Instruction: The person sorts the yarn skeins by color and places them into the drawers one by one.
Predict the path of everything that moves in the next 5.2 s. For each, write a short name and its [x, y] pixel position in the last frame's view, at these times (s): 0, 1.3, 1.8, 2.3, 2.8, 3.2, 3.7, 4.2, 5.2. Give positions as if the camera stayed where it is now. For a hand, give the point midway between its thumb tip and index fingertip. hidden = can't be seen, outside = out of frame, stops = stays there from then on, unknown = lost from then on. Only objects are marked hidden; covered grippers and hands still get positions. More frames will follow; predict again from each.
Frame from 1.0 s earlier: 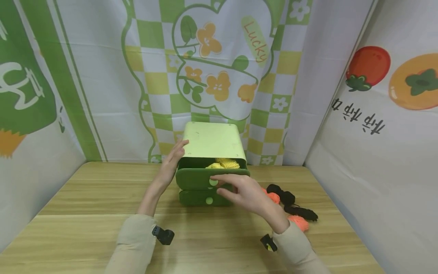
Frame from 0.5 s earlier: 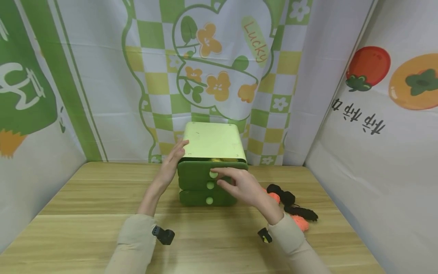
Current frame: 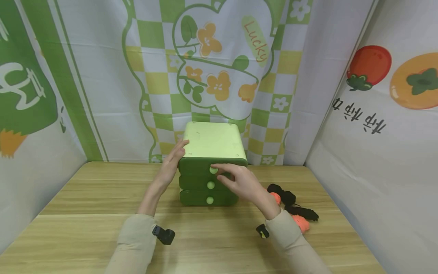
green middle drawer with round knob: [209, 183] [209, 183] [209, 183] [209, 183] [210, 184] [210, 183] [210, 186] [210, 191] [210, 197]
right hand: [208, 171] [207, 180] [206, 186] [203, 187] [204, 188] [204, 188] [205, 190] [205, 200] [205, 213]

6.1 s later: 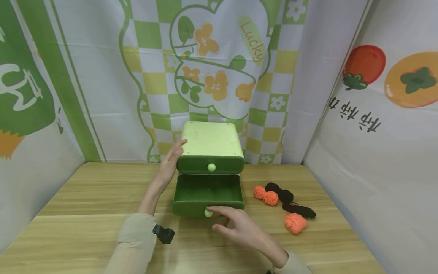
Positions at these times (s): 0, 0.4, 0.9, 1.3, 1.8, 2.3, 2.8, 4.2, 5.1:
right hand: [203, 216] [204, 216] [208, 216] [219, 217] [238, 213] [256, 215] [271, 213] [282, 220] [282, 224]

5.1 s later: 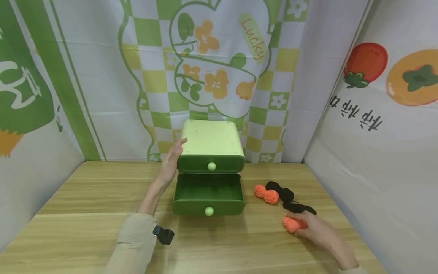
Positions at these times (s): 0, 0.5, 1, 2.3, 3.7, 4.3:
plump orange yarn skein: [294, 224] [293, 222] [290, 218] [267, 197] [224, 186] [219, 186]
right hand: [283, 222] [282, 221] [279, 214] [257, 197] [217, 186] [213, 185]

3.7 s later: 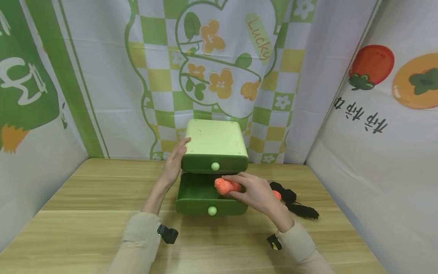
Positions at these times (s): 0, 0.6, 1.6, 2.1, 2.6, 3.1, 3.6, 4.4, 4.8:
plump orange yarn skein: [227, 186] [222, 186] [225, 194] stops
right hand: [220, 185] [216, 184] [229, 183] [239, 180] [249, 182] [256, 184] [260, 187] [261, 188] [261, 192]

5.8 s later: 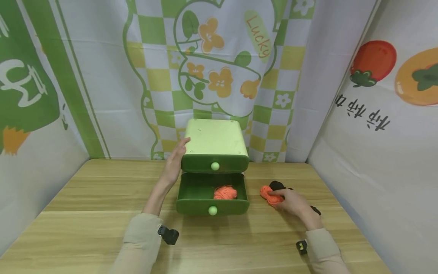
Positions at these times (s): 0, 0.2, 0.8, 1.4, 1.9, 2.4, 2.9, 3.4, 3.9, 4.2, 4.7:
orange yarn skein with pinched waist: [271, 196] [272, 197] [270, 191] [263, 182] [254, 180] [243, 185] [233, 187] [230, 188] stops
right hand: [264, 198] [266, 199] [262, 191] [257, 185] [249, 185] [240, 188] [232, 190] stops

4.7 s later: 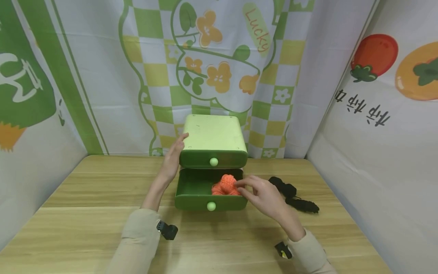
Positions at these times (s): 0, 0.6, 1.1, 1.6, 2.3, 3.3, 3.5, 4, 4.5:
green middle drawer with round knob: [211, 192] [211, 192] [211, 192] [211, 192] [211, 192] [210, 190] [210, 188] [212, 184] [212, 182]
orange yarn skein with pinched waist: [230, 186] [227, 185] [230, 184] [233, 184] [234, 175] stops
right hand: [229, 187] [227, 184] [229, 184] [232, 182] [214, 204] [205, 212] [206, 209] [208, 204] [213, 198]

